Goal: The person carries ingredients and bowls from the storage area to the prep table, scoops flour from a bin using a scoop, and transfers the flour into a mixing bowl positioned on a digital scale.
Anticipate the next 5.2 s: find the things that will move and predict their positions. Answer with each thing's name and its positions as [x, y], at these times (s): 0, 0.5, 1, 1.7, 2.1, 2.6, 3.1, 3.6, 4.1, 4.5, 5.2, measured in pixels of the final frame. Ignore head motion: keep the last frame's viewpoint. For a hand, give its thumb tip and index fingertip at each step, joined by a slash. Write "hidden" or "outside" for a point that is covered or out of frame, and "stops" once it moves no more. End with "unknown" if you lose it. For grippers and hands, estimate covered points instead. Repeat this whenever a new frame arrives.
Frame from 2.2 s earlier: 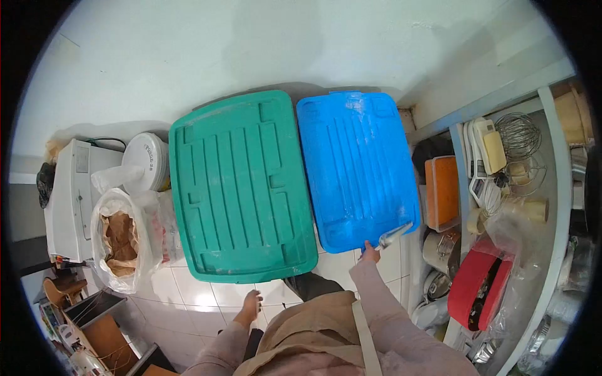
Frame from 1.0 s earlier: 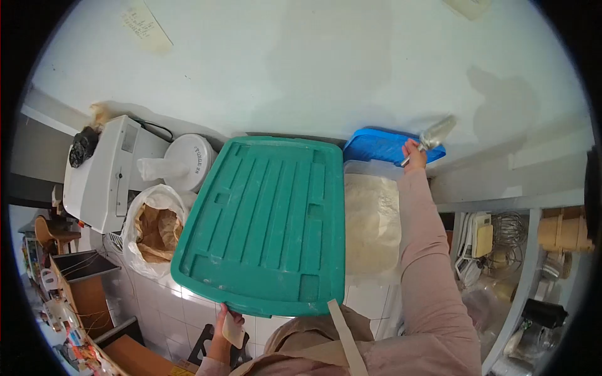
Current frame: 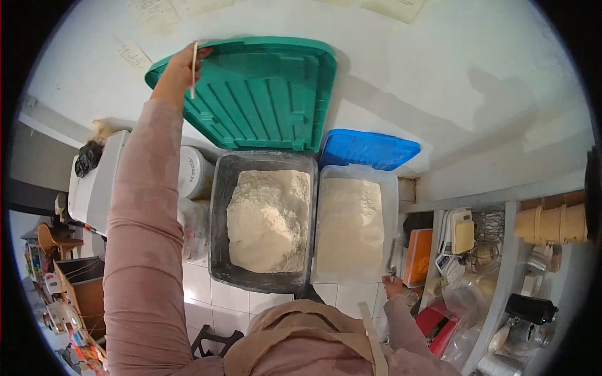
green plastic lid: [252, 94] [257, 94] [254, 97] [255, 117] [252, 121] [260, 114] [263, 131] [251, 128] stops
metal scoop: [394, 258] [374, 259] [294, 274] [268, 283] [263, 289] [304, 306] [335, 283] [313, 256] [230, 276] [138, 297] [105, 314]
white plastic dough scraper: [194, 70] [190, 79] [185, 96] [160, 164] [173, 168] [206, 119] [241, 138] [199, 296] [146, 363] outside outside
left hand: [200, 40]/[207, 49] [195, 42]/[206, 57] [190, 58]/[192, 66] [160, 120]/[174, 120] [172, 128]/[189, 124] [209, 93]/[219, 98] [239, 117]/[245, 121] [190, 280]/[205, 286] [154, 359]/[150, 352] outside outside
right hand: [383, 279]/[386, 281] [373, 278]/[378, 279] [318, 274]/[315, 271] [284, 293]/[285, 286] [282, 292]/[283, 289] [323, 317]/[319, 312] [348, 298]/[351, 296] [329, 273]/[333, 266] [245, 289]/[249, 283] [146, 296]/[144, 290] [105, 307]/[104, 304]

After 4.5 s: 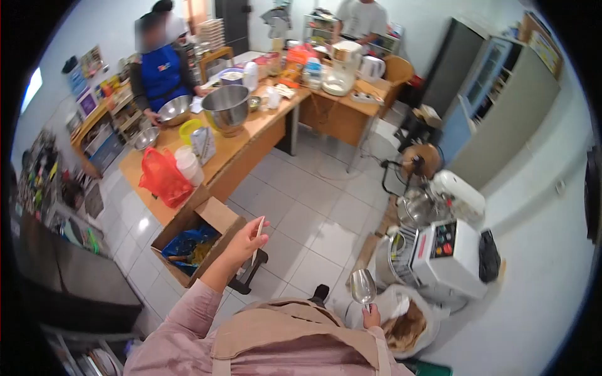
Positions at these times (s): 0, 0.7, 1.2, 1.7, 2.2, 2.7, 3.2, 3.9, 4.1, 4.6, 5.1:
metal scoop: [362, 287] [347, 180] [300, 152] [274, 108] [242, 81] [239, 76] [242, 77] [238, 85] [234, 87] [225, 73] [211, 65]
white plastic dough scraper: [258, 235] [243, 169] [224, 143] [217, 134] [214, 131] [211, 128] [211, 128] [211, 128] hidden hidden hidden
large steel mixing bowl: [227, 107] [227, 107] [227, 107] [227, 107] [227, 107] [228, 109] [231, 109] [231, 113] [230, 114] [226, 119] [226, 119]
left hand: [266, 236]/[264, 219] [251, 180]/[237, 170] [231, 150]/[220, 145] [222, 141]/[211, 137] [223, 131]/[214, 129] [220, 167]/[208, 175] [197, 159]/[190, 179] [198, 156]/[196, 169] [204, 143]/[205, 150] [249, 73]/[239, 79] [223, 70]/[226, 72]
right hand: [363, 309]/[369, 306] [358, 195]/[360, 192] [312, 162]/[315, 161] [284, 113]/[283, 111] [251, 89]/[250, 88] [247, 92]/[245, 89] [250, 91]/[250, 89] [251, 89]/[250, 89] [250, 89]/[249, 89] [247, 77]/[243, 75] [242, 45]/[240, 45]

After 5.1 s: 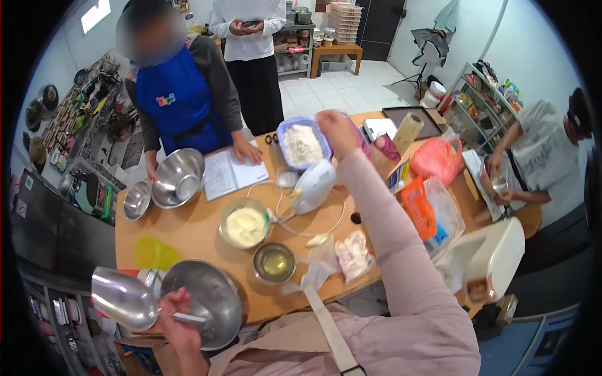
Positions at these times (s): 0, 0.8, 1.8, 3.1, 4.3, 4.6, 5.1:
metal scoop: [127, 299] [119, 242] [117, 239] [149, 321] [145, 323] [151, 314] [122, 343]
silver digital scale: [380, 129] [381, 124] [379, 112] [295, 329] [236, 313] stops
left hand: [163, 303]/[174, 301] [158, 249]/[167, 248] [158, 244]/[162, 242] [183, 334]/[180, 329] [183, 336]/[181, 329] [187, 327]/[184, 319] [151, 350]/[144, 338]
right hand: [316, 118]/[316, 116] [376, 119]/[389, 122] [387, 111]/[397, 118] [311, 329]/[311, 310] [262, 329]/[258, 323] [261, 335]/[257, 328] [233, 328]/[228, 317]

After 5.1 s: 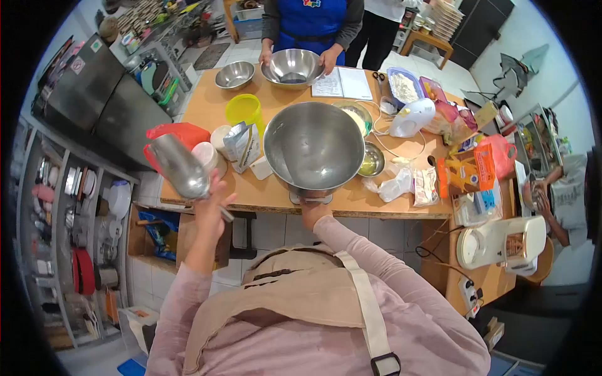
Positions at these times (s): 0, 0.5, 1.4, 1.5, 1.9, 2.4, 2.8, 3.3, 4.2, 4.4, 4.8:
metal scoop: [181, 167] [122, 209] [122, 212] [125, 210] [128, 213] [126, 218] [183, 246] [393, 227] outside outside outside
left hand: [220, 182]/[213, 172] [160, 201]/[156, 188] [161, 203]/[158, 187] [166, 204]/[157, 186] [172, 211]/[163, 191] [165, 217]/[163, 201] [221, 238]/[235, 240] [347, 277]/[358, 251] [269, 346]/[287, 341] [249, 364]/[266, 363] outside
right hand: [305, 207]/[302, 195] [326, 229]/[330, 219] [317, 213]/[324, 204] [316, 214]/[323, 204] [313, 216]/[322, 206] [313, 216]/[324, 205] [278, 248]/[281, 234] [367, 268]/[370, 253] outside outside outside

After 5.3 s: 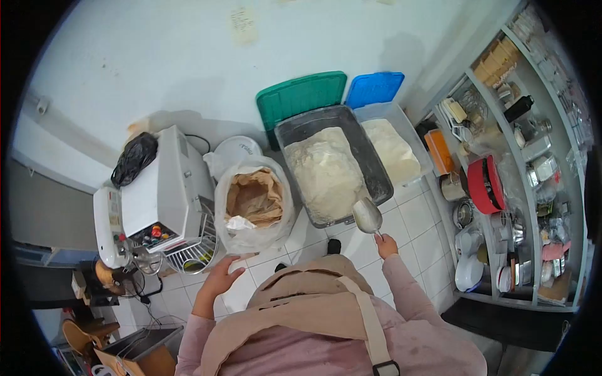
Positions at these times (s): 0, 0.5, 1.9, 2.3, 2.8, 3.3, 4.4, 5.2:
metal scoop: [368, 216] [379, 177] [324, 172] [327, 165] [351, 148] [362, 128] [213, 198] outside
left hand: [244, 272]/[238, 258] [325, 276]/[321, 270] [319, 279]/[312, 274] [325, 281]/[319, 273] [329, 278]/[320, 274] [339, 292]/[325, 292] [303, 338]/[292, 341] outside
right hand: [376, 235]/[380, 241] [391, 187]/[395, 186] [325, 178]/[331, 184] [336, 171]/[338, 178] [363, 158]/[365, 166] [380, 139]/[383, 148] [249, 186]/[266, 190] outside

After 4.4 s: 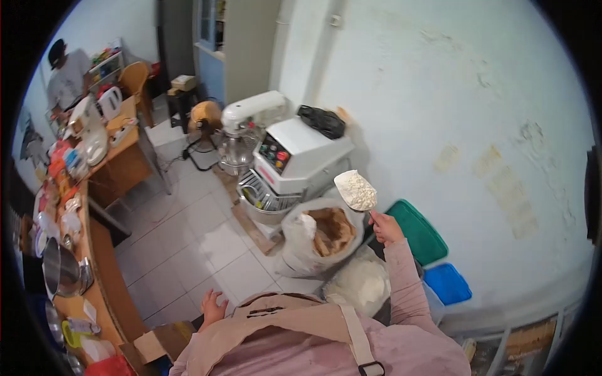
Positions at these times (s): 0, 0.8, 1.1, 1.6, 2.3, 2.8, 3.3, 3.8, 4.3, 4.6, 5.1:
metal scoop: [356, 191] [113, 159] [70, 182] [41, 236] [40, 254] stops
left hand: [227, 303]/[220, 294] [159, 295]/[153, 293] [157, 287]/[151, 288] [130, 296]/[129, 297] [116, 296]/[117, 299] [114, 294]/[114, 297] [117, 294]/[117, 298] [116, 294]/[116, 298] stops
right hand: [373, 211]/[373, 223] [130, 151]/[138, 158] [82, 167]/[90, 169] [47, 219]/[53, 219] [43, 236]/[48, 233] stops

